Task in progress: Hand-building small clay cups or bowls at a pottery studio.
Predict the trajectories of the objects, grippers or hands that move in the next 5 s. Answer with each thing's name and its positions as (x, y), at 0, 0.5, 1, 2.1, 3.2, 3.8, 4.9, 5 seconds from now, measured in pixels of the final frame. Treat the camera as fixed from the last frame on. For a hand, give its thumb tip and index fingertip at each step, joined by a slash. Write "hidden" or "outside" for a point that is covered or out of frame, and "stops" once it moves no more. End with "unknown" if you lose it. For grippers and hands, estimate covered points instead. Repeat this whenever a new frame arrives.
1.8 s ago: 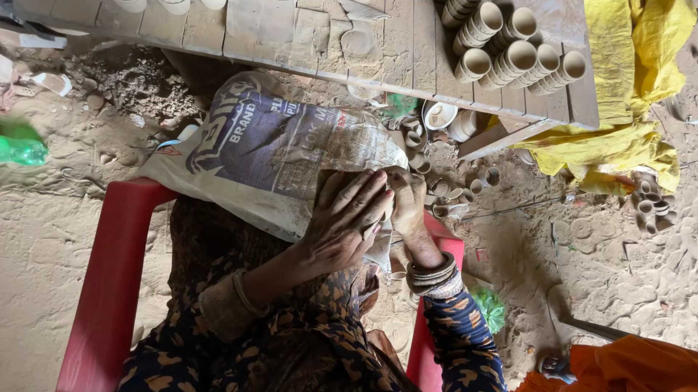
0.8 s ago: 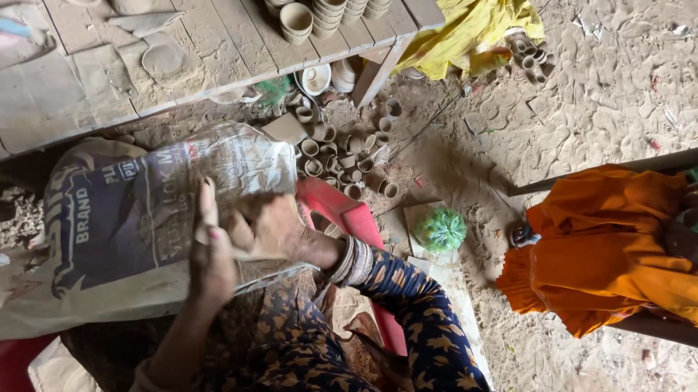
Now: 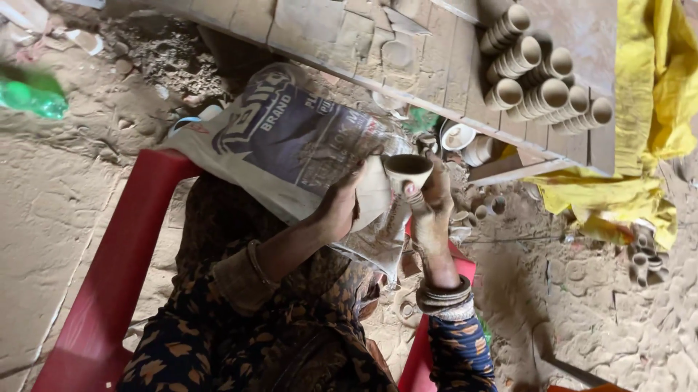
small ribbed clay cup: (408, 174) (401, 184) (401, 189) (406, 183) (386, 205) (416, 190) (421, 195) (432, 197)
dusty piece of sandpaper: (372, 193) (369, 195) (374, 183) (359, 172) (371, 169) (375, 205) (353, 171) (360, 171)
left hand: (359, 168)/(382, 154) (361, 171)/(383, 148) (363, 182)/(380, 148) (341, 161)/(358, 126) (379, 176)/(381, 152) (368, 215)/(373, 196) (337, 171)/(362, 147) (343, 177)/(365, 149)
right hand: (410, 184)/(428, 153) (385, 199)/(424, 167) (381, 208)/(417, 177) (402, 210)/(415, 164) (379, 214)/(400, 186) (395, 211)/(426, 171) (455, 200)/(408, 165) (467, 191)/(416, 167)

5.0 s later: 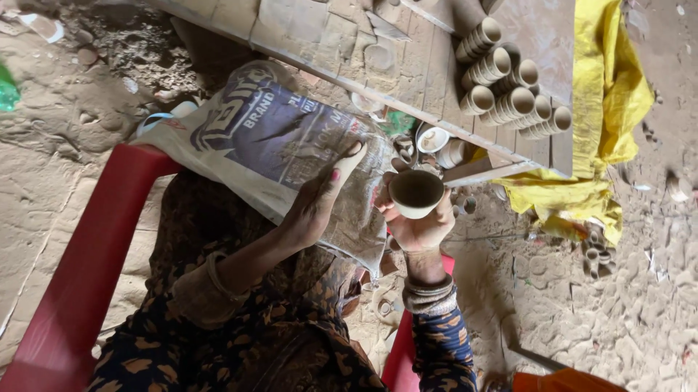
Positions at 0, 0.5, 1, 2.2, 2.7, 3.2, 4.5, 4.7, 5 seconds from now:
small ribbed clay cup: (417, 194) (437, 209) (416, 195) (383, 176) (368, 172) (372, 171) (433, 130) (460, 117) (466, 109)
dusty piece of sandpaper: (348, 168) (377, 217) (405, 236) (343, 168) (348, 184) (350, 152) (204, 96) (197, 103) (192, 107)
left hand: (332, 174)/(352, 147) (378, 221)/(397, 185) (421, 251)/(443, 220) (334, 144)/(365, 140) (351, 154)/(375, 160) (342, 130)/(368, 131) (172, 55)/(203, 72) (166, 64)/(194, 80) (166, 63)/(190, 83)
right hand: (450, 188)/(402, 165) (468, 185)/(422, 188) (415, 188)/(385, 191) (373, 198)/(396, 162) (354, 198)/(381, 162) (371, 199)/(395, 168) (427, 152)/(432, 140) (461, 128)/(458, 127) (460, 122)/(457, 113)

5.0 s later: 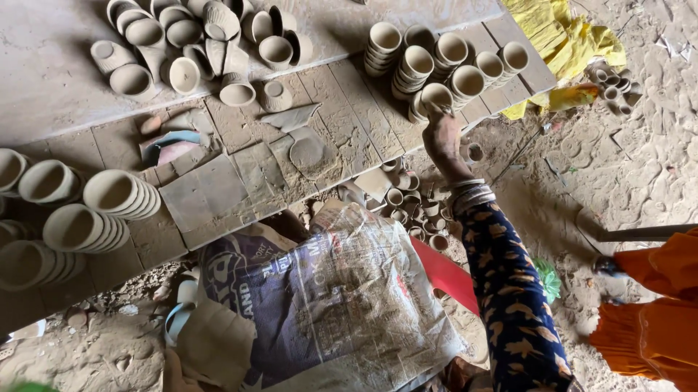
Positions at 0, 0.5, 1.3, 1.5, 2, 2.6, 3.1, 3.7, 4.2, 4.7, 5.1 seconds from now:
small ribbed clay cup: (237, 93) (237, 93) (237, 93) (237, 93) (231, 102) (364, 187) (413, 289) (428, 284) hidden hidden hidden
dusty piece of sandpaper: (215, 341) (226, 332) (244, 336) (245, 338) (248, 337) (244, 327) (262, 326) (398, 366) (447, 326) (449, 321) (442, 321)
left hand: (164, 341)/(192, 317) (176, 336)/(211, 312) (196, 342)/(216, 328) (199, 342)/(221, 327) (202, 346)/(224, 328) (197, 332)/(218, 309) (219, 335)/(235, 305) outside/(413, 372) (484, 364)/(501, 343) (466, 327)/(456, 289) (485, 364)/(482, 314)
right hand: (436, 112)/(426, 103) (391, 134)/(404, 101) (285, 120)/(294, 84) (243, 123)/(256, 93) (254, 99)/(244, 95) (387, 186)/(355, 185) (439, 263)/(392, 271) (423, 245)/(401, 280) (413, 283)/(428, 278) (423, 285)/(437, 281) (407, 274)/(415, 259)

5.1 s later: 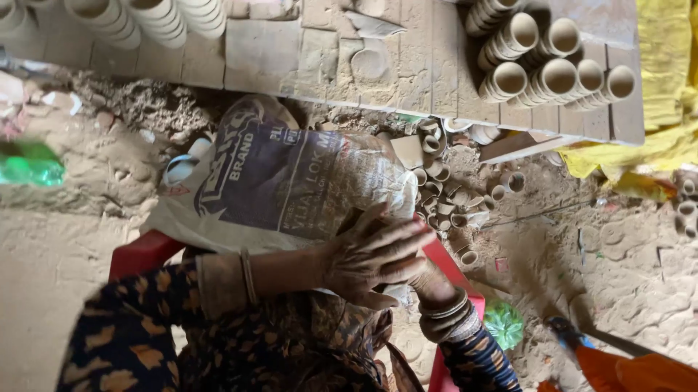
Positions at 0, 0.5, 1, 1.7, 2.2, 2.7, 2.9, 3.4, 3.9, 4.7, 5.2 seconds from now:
dusty piece of sandpaper: (385, 246) (380, 253) (382, 243) (386, 228) (368, 236) (376, 227) (381, 222) (392, 229) (399, 234) (326, 204) (370, 209)
left hand: (402, 304)/(424, 259) (405, 243)/(413, 222) (404, 300)/(411, 288) (389, 206)/(405, 193) (370, 197)/(390, 198) (400, 284)/(403, 279) (402, 293)/(423, 253) (412, 277)/(429, 261) (385, 193)/(399, 193) (327, 175)/(333, 158) (424, 236)/(418, 226)
right hand: (379, 204)/(393, 191) (380, 211)/(384, 198) (387, 240)/(386, 226) (389, 209)/(406, 200) (378, 218)/(380, 218) (392, 229)/(391, 222) (390, 231)/(390, 224) (406, 220)/(394, 210) (391, 222)/(386, 208) (441, 212)/(385, 233) (433, 209)/(397, 208)

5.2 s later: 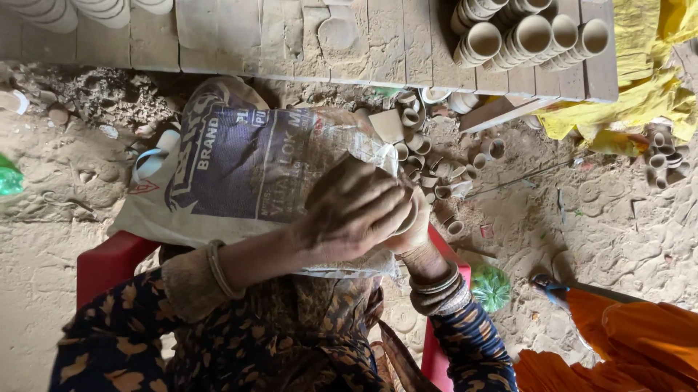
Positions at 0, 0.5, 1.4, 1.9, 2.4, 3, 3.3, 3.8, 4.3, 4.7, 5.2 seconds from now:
small ribbed clay cup: (405, 212) (392, 197) (380, 206) (391, 190) (394, 196) (389, 188) (383, 192) (394, 193) (382, 208) (387, 198) (415, 206)
dusty piece of sandpaper: (354, 185) (381, 213) (376, 233) (376, 194) (367, 202) (375, 194) (359, 209) (378, 206) (379, 241) (376, 229) (309, 207)
left hand: (411, 210)/(404, 200) (386, 232)/(395, 221) (392, 225)/(392, 217) (398, 199)/(401, 191) (375, 210)/(383, 197) (396, 202)/(400, 198) (389, 186)/(399, 166) (388, 215)/(400, 214) (390, 211)/(397, 199) (390, 213)/(401, 204) (296, 193)/(307, 166)
right hand: (418, 183)/(382, 184) (385, 205)/(417, 182) (372, 199)/(376, 180) (404, 179)/(384, 178) (383, 189)/(386, 171) (414, 177)/(386, 168) (398, 182)/(376, 171) (385, 199)/(401, 178) (385, 188)/(376, 176) (389, 191)/(388, 174) (432, 172)/(393, 184)

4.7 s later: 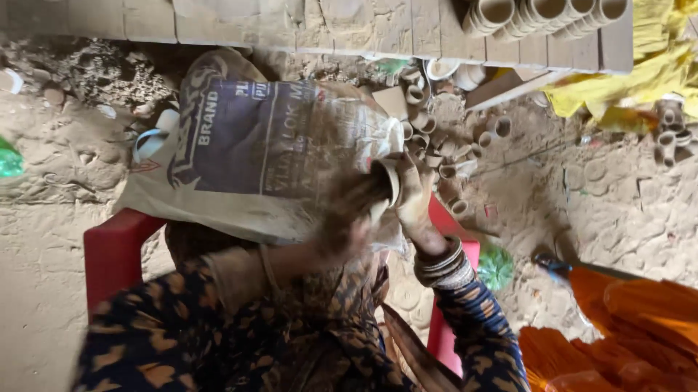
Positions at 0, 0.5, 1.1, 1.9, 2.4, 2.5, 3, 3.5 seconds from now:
small ribbed clay cup: (387, 183) (415, 190) (396, 184) (391, 203) (389, 201) (385, 210) (375, 204) (372, 191)
dusty piece of sandpaper: (376, 212) (308, 190) (314, 196) (371, 220) (381, 208) (385, 241) (354, 228) (361, 218)
left hand: (391, 196)/(402, 186) (295, 175)/(306, 148) (310, 210)/(327, 192) (386, 224)/(394, 221) (394, 220)/(398, 216) (393, 227)/(389, 237) (386, 224)/(382, 223) (369, 209)/(371, 208)
right hand: (390, 175)/(389, 159) (433, 155)/(393, 168) (430, 164)/(396, 159) (398, 201)/(392, 170) (405, 188)/(381, 175) (382, 193)/(379, 177) (363, 184)/(369, 170) (377, 173)/(364, 178)

